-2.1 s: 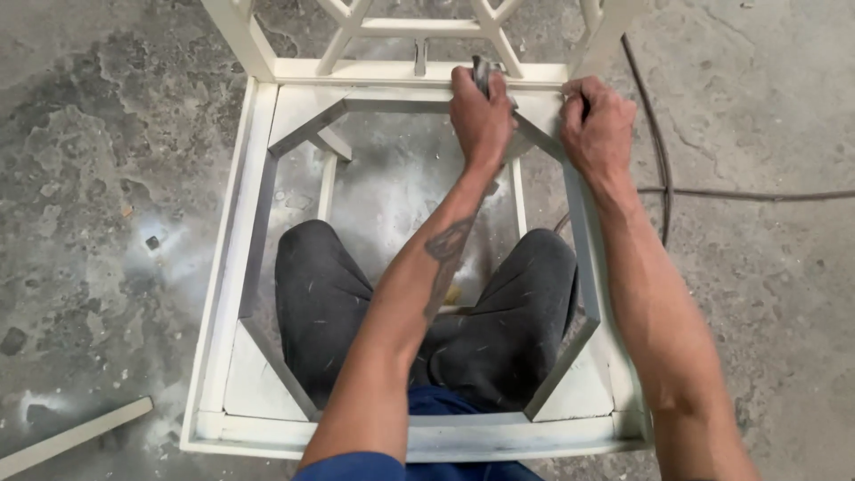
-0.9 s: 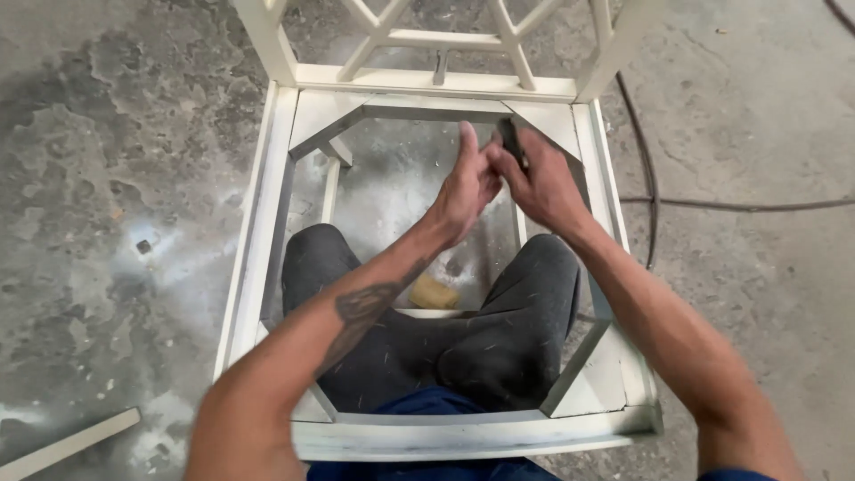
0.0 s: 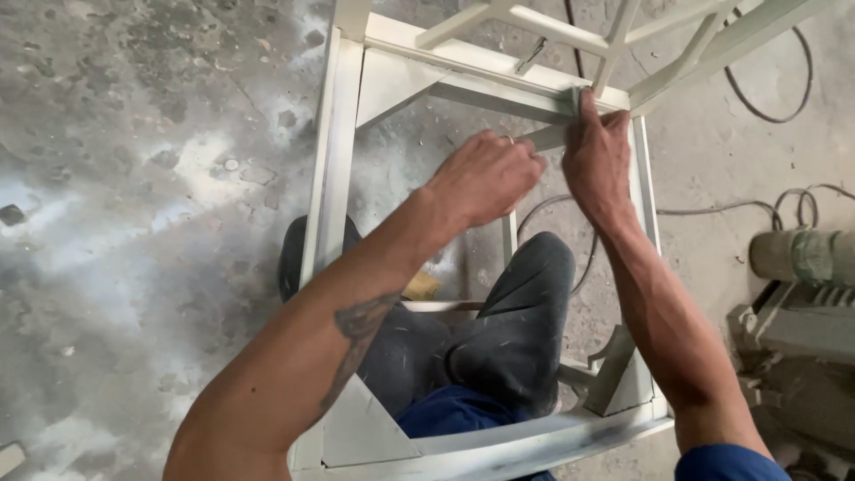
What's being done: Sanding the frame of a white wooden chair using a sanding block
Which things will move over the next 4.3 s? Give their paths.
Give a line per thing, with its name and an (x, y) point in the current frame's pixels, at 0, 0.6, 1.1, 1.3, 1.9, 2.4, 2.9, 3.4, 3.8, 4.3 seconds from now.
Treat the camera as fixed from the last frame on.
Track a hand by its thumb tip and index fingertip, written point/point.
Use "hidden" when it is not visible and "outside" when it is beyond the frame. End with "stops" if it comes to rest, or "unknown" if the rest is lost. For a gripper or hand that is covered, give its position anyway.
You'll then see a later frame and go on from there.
white wooden chair frame: (505, 77) (508, 86) (517, 89) (515, 90) (500, 88) (492, 96) stops
dark gray sanding block: (577, 104) (571, 100) (572, 160) (553, 186) (596, 95) (594, 88) (610, 84) (599, 88) (605, 82) (608, 80)
left hand: (522, 174)/(523, 179) (506, 187)/(514, 187) (543, 178)/(545, 148) (544, 184)/(535, 176) (523, 130)/(506, 161) (520, 134)/(507, 156) (517, 128)/(507, 162) (508, 126)/(494, 163) (511, 129)/(493, 171) (503, 134)/(489, 167)
right hand: (571, 119)/(582, 89) (578, 105)/(572, 92) (570, 172)/(568, 163) (529, 200)/(538, 194) (596, 93)/(607, 110) (590, 88)/(600, 103) (606, 74)/(615, 95) (592, 70)/(588, 103) (597, 63)/(601, 103) (599, 64)/(597, 96)

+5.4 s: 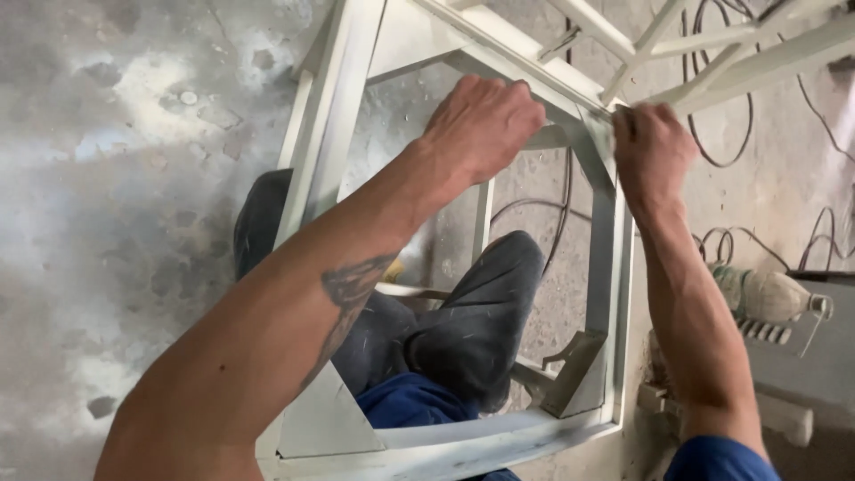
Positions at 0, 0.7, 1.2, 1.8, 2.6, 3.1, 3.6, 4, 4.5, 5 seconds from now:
white wooden chair frame: (524, 73) (541, 68) (588, 89) (543, 83) (537, 87) (582, 94) (605, 99) (623, 110) (583, 101) (559, 92)
dark gray sanding block: (612, 127) (582, 168) (571, 180) (636, 129) (618, 139) (596, 120) (637, 101) (628, 100) (625, 113) (548, 79)
left hand: (530, 109)/(507, 146) (547, 158)/(518, 162) (586, 180)/(577, 173) (537, 163)/(533, 142) (540, 172)/(539, 146) (605, 141)/(586, 141) (644, 111)/(624, 133) (635, 112)/(614, 132) (640, 137)/(609, 150) (568, 128)/(553, 119)
right hand: (617, 105)/(628, 123) (578, 165)/(582, 156) (559, 199)/(572, 166) (610, 145)/(620, 115) (617, 148)/(615, 127) (572, 204)/(593, 163) (674, 174)/(665, 166) (688, 181)/(673, 175) (652, 179)/(634, 175) (616, 191)/(605, 188)

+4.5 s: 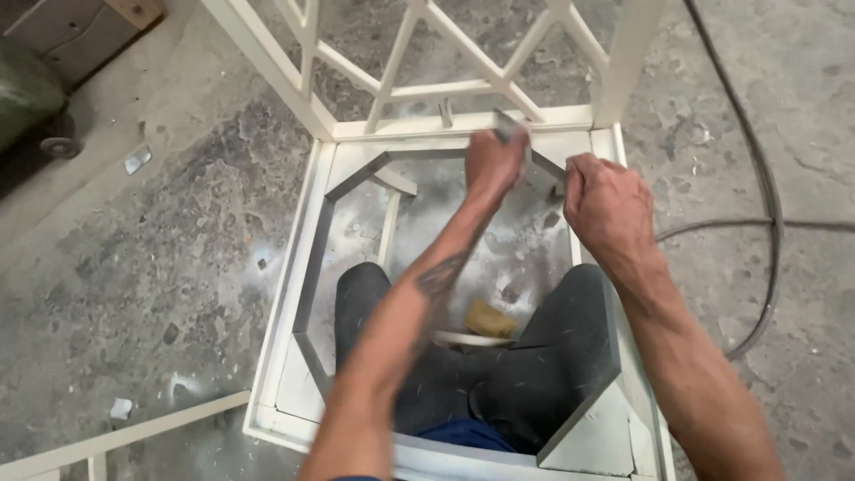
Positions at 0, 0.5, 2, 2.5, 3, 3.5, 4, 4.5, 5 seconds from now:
white wooden chair frame: (446, 142) (446, 141) (415, 156) (411, 155) (412, 150) (410, 149) (417, 146) (403, 155) (406, 148)
dark gray sanding block: (506, 127) (423, 140) (379, 146) (373, 149) (371, 149) (379, 142) (385, 135) (319, 122) outside
left hand: (534, 139)/(527, 160) (466, 162)/(456, 160) (334, 182)/(304, 155) (335, 182)/(304, 154) (333, 181)/(301, 155) (328, 180)/(296, 156) (329, 177)/(300, 152) (307, 144)/(293, 127) (312, 152)/(288, 130)
right hand: (573, 170)/(569, 172) (540, 195)/(547, 195) (385, 145)/(373, 139) (384, 155)/(370, 143) (379, 152)/(367, 141) (395, 158)/(374, 138) (400, 154)/(385, 130) (320, 118)/(326, 122) outside

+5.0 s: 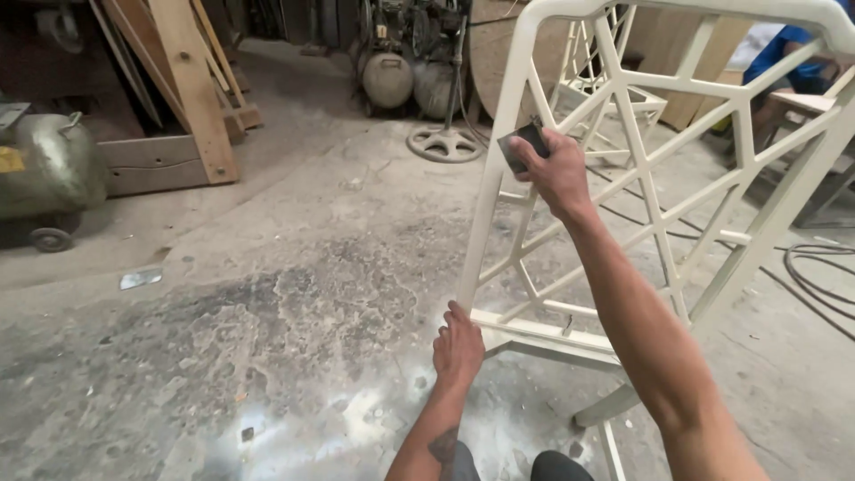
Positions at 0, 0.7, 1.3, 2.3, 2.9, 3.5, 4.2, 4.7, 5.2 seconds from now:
white wooden chair frame: (564, 345) (562, 343) (559, 346) (559, 346) (598, 350) (610, 349) (618, 343) stops
dark gray sanding block: (524, 147) (514, 149) (519, 136) (510, 165) (521, 246) (566, 136) (596, 98) (595, 85) (558, 121)
left hand: (475, 327)/(452, 305) (474, 328)/(452, 305) (474, 330)/(450, 304) (476, 331)/(452, 305) (513, 275)/(493, 252) (592, 143)/(550, 148) (612, 113)/(587, 102) (615, 63)/(587, 67) (585, 135)/(545, 132)
right hand: (512, 140)/(518, 149) (505, 130)/(508, 149) (503, 118)/(510, 150) (496, 134)/(502, 173) (513, 239)/(517, 262) (633, 191)/(663, 192) (635, 187)/(649, 201) stops

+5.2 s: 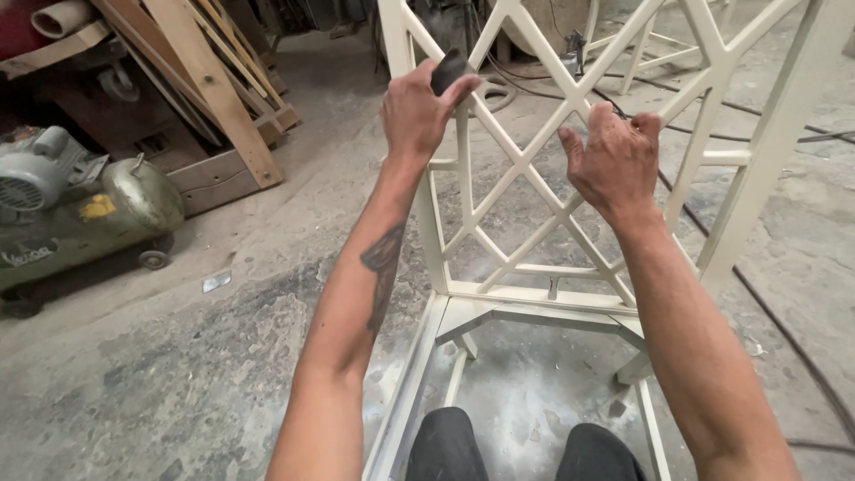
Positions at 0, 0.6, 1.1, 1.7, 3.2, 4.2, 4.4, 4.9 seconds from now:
white wooden chair frame: (552, 309) (552, 310) (549, 307) (547, 308) (538, 310) (501, 317) (501, 317) (543, 314)
dark gray sanding block: (449, 71) (473, 22) (441, 77) (450, 60) (474, 181) (455, 252) (470, 254) (508, 178)
left hand: (478, 80)/(445, 86) (507, 26)/(464, 32) (471, 83)/(452, 92) (483, 66)/(461, 71) (482, 191)/(473, 191) (438, 244)/(471, 239) (436, 252)/(493, 245) (460, 287)/(433, 276)
right hand: (559, 128)/(589, 131) (558, 129)/(589, 131) (559, 128)/(591, 127) (557, 130)/(591, 130) (553, 137)/(591, 118) (448, 270)/(451, 228) (478, 269)/(476, 233) (521, 188)/(507, 164)

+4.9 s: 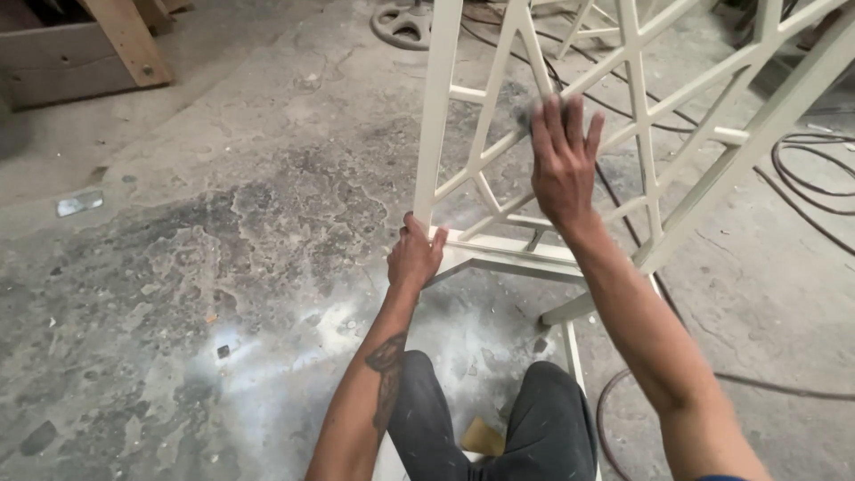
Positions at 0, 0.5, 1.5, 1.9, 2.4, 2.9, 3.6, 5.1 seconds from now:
white wooden chair frame: (528, 262) (520, 259) (507, 262) (513, 262) (518, 261) (518, 261) (528, 271) (521, 265)
dark gray sanding block: (532, 118) (512, 127) (501, 123) (500, 134) (503, 227) (493, 129) (543, 118) (535, 104)
left hand: (445, 231)/(411, 217) (428, 232)/(415, 226) (417, 240)/(408, 230) (421, 240)/(409, 226) (433, 231)/(417, 193) (495, 126)/(506, 149) (540, 96)/(551, 142) (540, 108)/(547, 122)
right hand: (540, 131)/(536, 102) (536, 147)/(515, 121) (512, 140)/(504, 119) (516, 144)/(508, 120) (505, 239)/(496, 233) (585, 329)/(584, 309) (616, 379)/(597, 352) (634, 398)/(613, 369)

